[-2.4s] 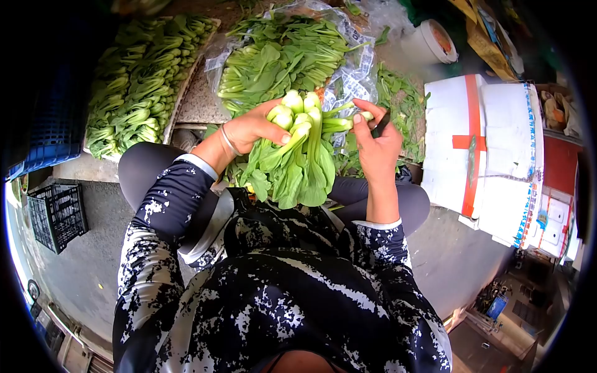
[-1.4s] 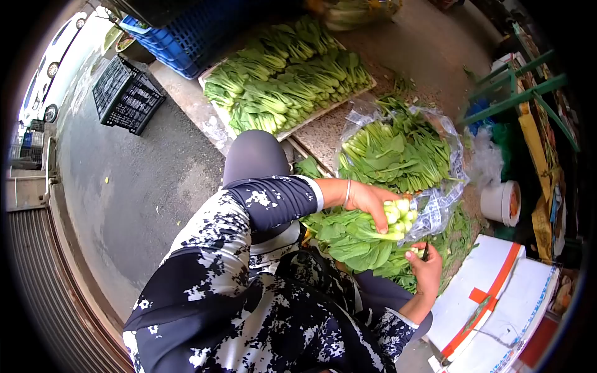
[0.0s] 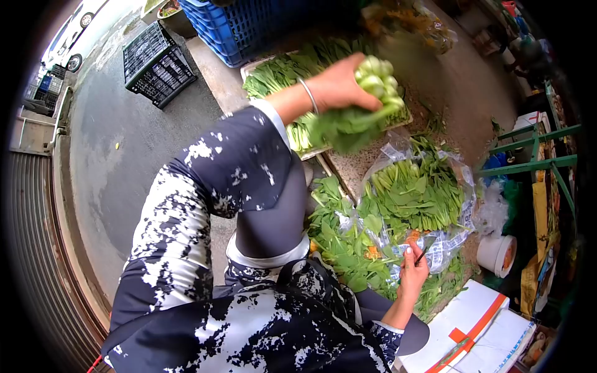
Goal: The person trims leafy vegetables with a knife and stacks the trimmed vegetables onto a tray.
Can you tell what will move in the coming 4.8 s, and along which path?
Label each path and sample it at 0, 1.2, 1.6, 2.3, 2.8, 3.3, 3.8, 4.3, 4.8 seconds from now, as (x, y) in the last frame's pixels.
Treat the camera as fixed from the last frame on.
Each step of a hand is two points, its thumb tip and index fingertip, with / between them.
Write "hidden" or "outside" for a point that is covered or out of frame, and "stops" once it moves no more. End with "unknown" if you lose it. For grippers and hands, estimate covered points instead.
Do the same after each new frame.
small knife with green handle: (420, 256) hidden hidden hidden hidden hidden (445, 265) (452, 261) (454, 261)
large bunch of bok choy: (362, 103) (280, 75) (272, 79) (295, 88) stops
small bunch of bok choy: hidden hidden hidden hidden (436, 210) (433, 211) (430, 246) (442, 243) (443, 246)
left hand: (377, 106)/(373, 73) (283, 71)/(309, 63) (272, 87)/(283, 73) (429, 190)/(442, 187) (430, 208)/(435, 203) (431, 209)/(435, 204) (433, 253)/(447, 238) (446, 251)/(452, 243) (444, 255)/(452, 245)
right hand: (409, 249)/(412, 243) (359, 245)/(361, 242) (355, 247)/(358, 245) (387, 248)/(386, 245) (447, 221)/(442, 228) (443, 225)/(438, 232) (436, 254)/(441, 251) (458, 263)/(455, 249) (455, 264)/(456, 252)

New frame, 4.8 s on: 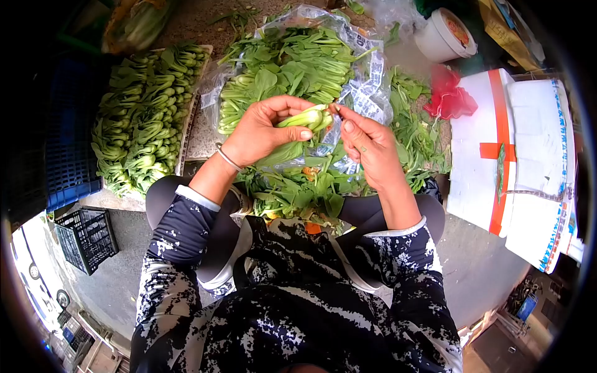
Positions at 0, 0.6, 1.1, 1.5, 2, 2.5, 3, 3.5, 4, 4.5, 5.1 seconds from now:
small knife with green handle: (341, 121) (345, 107) (322, 121) (348, 102) (349, 129) (342, 93) (346, 91) (385, 71) (389, 108) (360, 117) (354, 133)
small bunch of bok choy: (298, 127) (293, 133) (293, 121) (292, 132) (324, 145) (287, 143) (282, 142) (288, 139) (273, 109) (282, 147) (289, 137)
left hand: (309, 135)/(314, 109) (305, 138)/(311, 115) (306, 131)/(307, 106) (310, 135)/(310, 114) (306, 141)/(298, 124) (299, 155)/(300, 148) (297, 156)/(288, 146) (298, 152)/(289, 144) (286, 121)/(280, 111) (309, 145)/(309, 122) (309, 132)/(312, 115)
right hand: (345, 124)/(334, 107) (345, 117)/(342, 98) (323, 130)/(320, 103) (340, 107)/(345, 88) (334, 137)/(337, 131) (334, 94)/(340, 82) (329, 90)/(338, 84) (362, 70)/(367, 65) (366, 123)/(367, 108) (331, 128)/(328, 103) (348, 117)/(332, 100)

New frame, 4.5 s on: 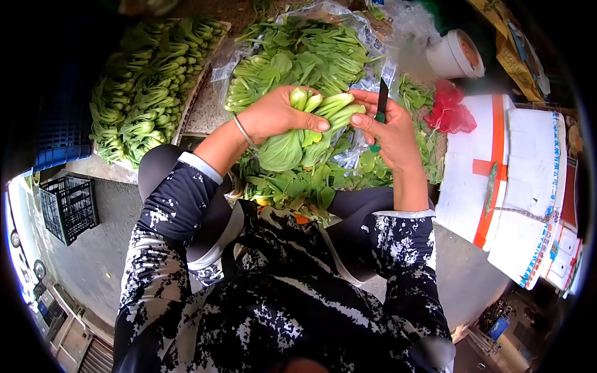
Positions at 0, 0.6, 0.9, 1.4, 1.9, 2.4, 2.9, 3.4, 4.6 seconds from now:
small knife with green handle: (381, 110) (373, 123) (374, 121) (357, 104) (357, 103) (386, 106) (371, 107) (369, 104) hidden
small bunch of bok choy: (300, 126) (310, 117) (310, 119) (314, 107) (313, 109) (311, 118) (305, 126) (304, 130) hidden
left hand: (328, 128)/(329, 107) (331, 115)/(335, 100) (329, 119)/(332, 104) (331, 115)/(327, 96) (331, 118)/(327, 98) (330, 108)/(326, 96) (326, 120)/(325, 106) (323, 131)/(323, 112) (256, 85)/(236, 48)
right hand: (352, 115)/(351, 92) (372, 107)/(356, 90) (373, 110)/(356, 93) (356, 110)/(352, 88) (357, 108)/(351, 90) (366, 100)/(359, 92) (346, 108)/(345, 98) (344, 108)/(341, 103) (280, 66)/(280, 68)

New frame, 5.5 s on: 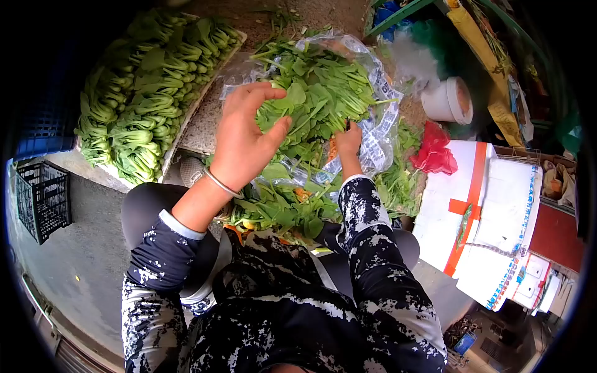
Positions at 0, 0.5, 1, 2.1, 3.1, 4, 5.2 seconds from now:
small knife with green handle: (347, 126) (340, 127) hidden (393, 174) (399, 185) (382, 176) (344, 126)
bunch of slender bok choy: hidden (335, 107) (349, 112) (360, 157) (349, 182) (330, 147) (305, 138)
left hand: (280, 119)/(278, 93) (309, 132)/(309, 111) (316, 135)/(316, 119) (367, 165)/(367, 149) (365, 181)/(366, 168) (336, 156)/(334, 144) (323, 150)/(319, 143)
right hand: (338, 130)/(347, 122) (331, 133)/(343, 125) (363, 128)/(362, 133) (397, 177)/(389, 153) (400, 173)/(393, 152) (365, 177)/(365, 167) (335, 130)/(346, 126)

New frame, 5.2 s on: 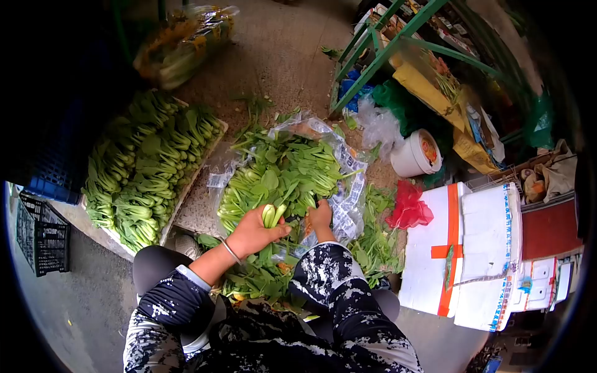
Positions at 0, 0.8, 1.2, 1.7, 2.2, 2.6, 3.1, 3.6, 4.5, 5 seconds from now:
small knife with green handle: (316, 202) (325, 221) (334, 240) (338, 250) (354, 248) (336, 244) hidden hidden hidden hidden
bunch of slender bok choy: (271, 220) (301, 240) (296, 243) (301, 255) (287, 247) (293, 257) (289, 259) (284, 254) (286, 247) (312, 250)
left hand: (287, 228)/(283, 223) (308, 249)/(309, 230) (312, 245)/(311, 238) (312, 255)/(311, 255) (301, 250)/(302, 241) (306, 265)/(307, 257) (294, 270)/(294, 255) (289, 265)/(287, 252) (290, 265)/(283, 245) (311, 261)/(324, 230)
right hand: (309, 207)/(318, 202) (330, 241)/(328, 234) (339, 243)/(329, 224) (342, 253)/(332, 237) (334, 250)/(335, 243) (320, 245)/(317, 239) (303, 214)/(315, 201) (302, 217)/(315, 206) (342, 211)/(346, 206) (329, 253)/(330, 239)

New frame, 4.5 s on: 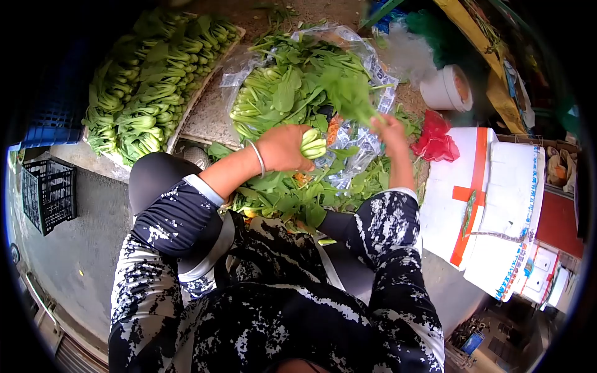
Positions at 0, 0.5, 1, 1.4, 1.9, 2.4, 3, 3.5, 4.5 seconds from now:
small knife with green handle: hidden hidden hidden (394, 144) (382, 147) (374, 135) (397, 128) (383, 139) (371, 128)
bunch of slender bok choy: (310, 146) (341, 150) (337, 142) (338, 141) (337, 147) (334, 132) (330, 128) (332, 150) (337, 139)
left hand: (313, 167)/(306, 144) (338, 163)/(357, 127) (343, 157)/(349, 132) (343, 153)/(350, 135) (345, 159)/(351, 138) (345, 141)/(343, 119) (341, 137)/(338, 110) (336, 154)/(343, 139) (350, 140)/(349, 124)
right hand: (372, 120)/(376, 117) (361, 155)/(362, 140) (390, 137)/(381, 143) (403, 150)/(385, 131) (384, 155)/(381, 131) (374, 145)/(378, 120) (395, 132)/(394, 115) (386, 145)/(378, 124) (374, 136)/(374, 111)

